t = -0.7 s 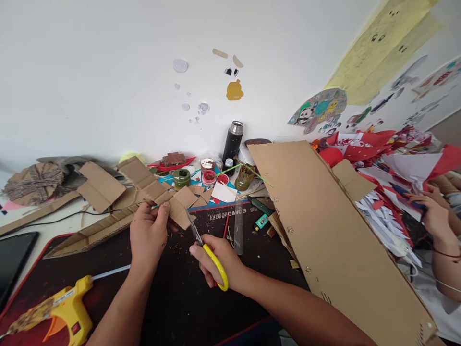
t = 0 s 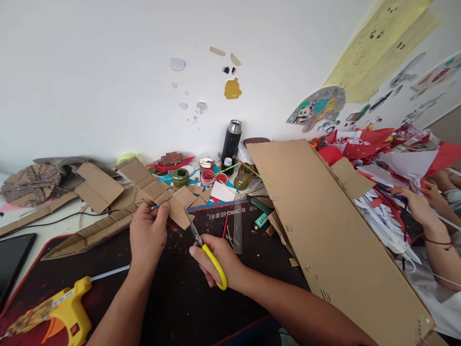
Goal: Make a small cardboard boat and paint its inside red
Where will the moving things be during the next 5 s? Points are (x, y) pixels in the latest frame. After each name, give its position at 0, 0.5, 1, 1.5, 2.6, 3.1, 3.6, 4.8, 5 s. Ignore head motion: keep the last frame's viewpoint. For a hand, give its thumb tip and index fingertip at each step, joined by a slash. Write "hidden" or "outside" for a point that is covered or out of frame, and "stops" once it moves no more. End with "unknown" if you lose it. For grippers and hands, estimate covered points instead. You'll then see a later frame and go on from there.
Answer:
creased cardboard strip: (155, 191) (153, 189) (160, 191) (163, 192) (166, 193) (167, 194) (167, 194) (165, 194) (171, 195)
left hand: (171, 200)/(167, 205) (169, 200)/(166, 205) (176, 202)/(171, 204) (178, 202)/(173, 205) (181, 203)/(176, 206) (182, 203)/(177, 205) (181, 204)/(177, 205) (180, 203)/(176, 205) (184, 205)/(180, 208)
right hand: (184, 249)/(193, 255) (184, 261)/(188, 255) (191, 243)/(193, 253) stops

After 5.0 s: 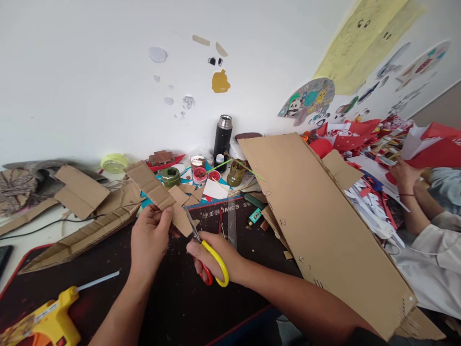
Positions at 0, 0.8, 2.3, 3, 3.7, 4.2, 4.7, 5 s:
creased cardboard strip: (160, 196) (168, 198) (151, 195) (174, 200) (102, 196) (129, 196) (145, 199) (142, 199)
scissors with yellow and red handles: (204, 246) (205, 243) (211, 237) (211, 234) (196, 266) (198, 269) stops
left hand: (174, 205)/(171, 209) (181, 207)/(178, 208) (169, 204)/(165, 207) (183, 207)/(181, 213) (120, 199)/(115, 209) (136, 200)/(136, 207) (151, 204)/(151, 208) (148, 205)/(147, 209)
right hand: (183, 245)/(193, 254) (189, 239)/(194, 252) (196, 231)/(196, 242) (193, 229)/(199, 238) (176, 283)/(174, 270) (174, 288)/(176, 277) (176, 284)/(178, 276) (177, 284)/(179, 277)

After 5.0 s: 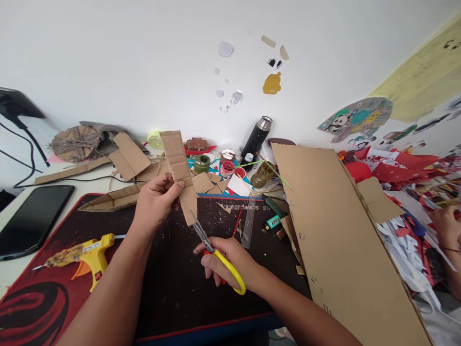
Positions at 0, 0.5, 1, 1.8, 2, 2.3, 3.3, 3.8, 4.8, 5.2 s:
left hand: (185, 182)/(182, 186) (184, 182)/(179, 187) (187, 183)/(183, 188) (185, 182)/(180, 187) (187, 183)/(182, 188) (186, 182)/(183, 188) (189, 185)/(185, 189) (190, 184)/(186, 189) stops
right hand: (196, 260)/(194, 255) (195, 260)/(194, 256) (195, 260)/(193, 256) (197, 261)/(194, 255) (197, 261)/(193, 256) (197, 262)/(193, 256) (197, 261)/(195, 256) (195, 258)/(198, 264) (193, 256)/(202, 264) (192, 265)/(197, 261)

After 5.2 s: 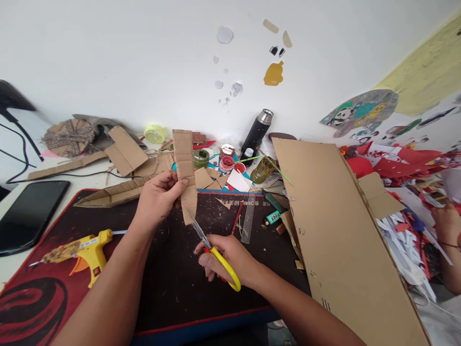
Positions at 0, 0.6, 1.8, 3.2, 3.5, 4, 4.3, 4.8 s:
creased cardboard strip: (186, 175) (188, 176) (189, 177) (190, 178) (190, 179) (191, 179) stops
left hand: (191, 181)/(184, 187) (194, 182)/(187, 187) (196, 183)/(189, 187) (197, 183)/(187, 189) (198, 184)/(188, 190) (199, 185)/(190, 190) (200, 185)/(193, 189) (199, 185)/(194, 190)
right hand: (191, 261)/(196, 256) (191, 261)/(195, 255) (197, 248)/(208, 257) (191, 279)/(197, 255) (191, 280)/(197, 255) (193, 258)/(201, 259) (197, 252)/(210, 260) (201, 251)/(213, 260)

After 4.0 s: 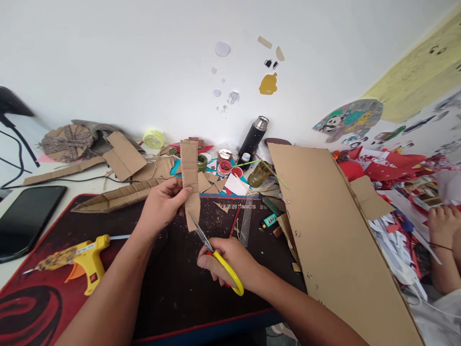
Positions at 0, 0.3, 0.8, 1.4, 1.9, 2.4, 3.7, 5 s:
right hand: (192, 262)/(199, 263) (195, 256)/(209, 264) (199, 255)/(212, 265) (190, 275)/(199, 262) (192, 258)/(199, 259) (196, 251)/(210, 262) (189, 271)/(199, 261) (197, 254)/(214, 263)

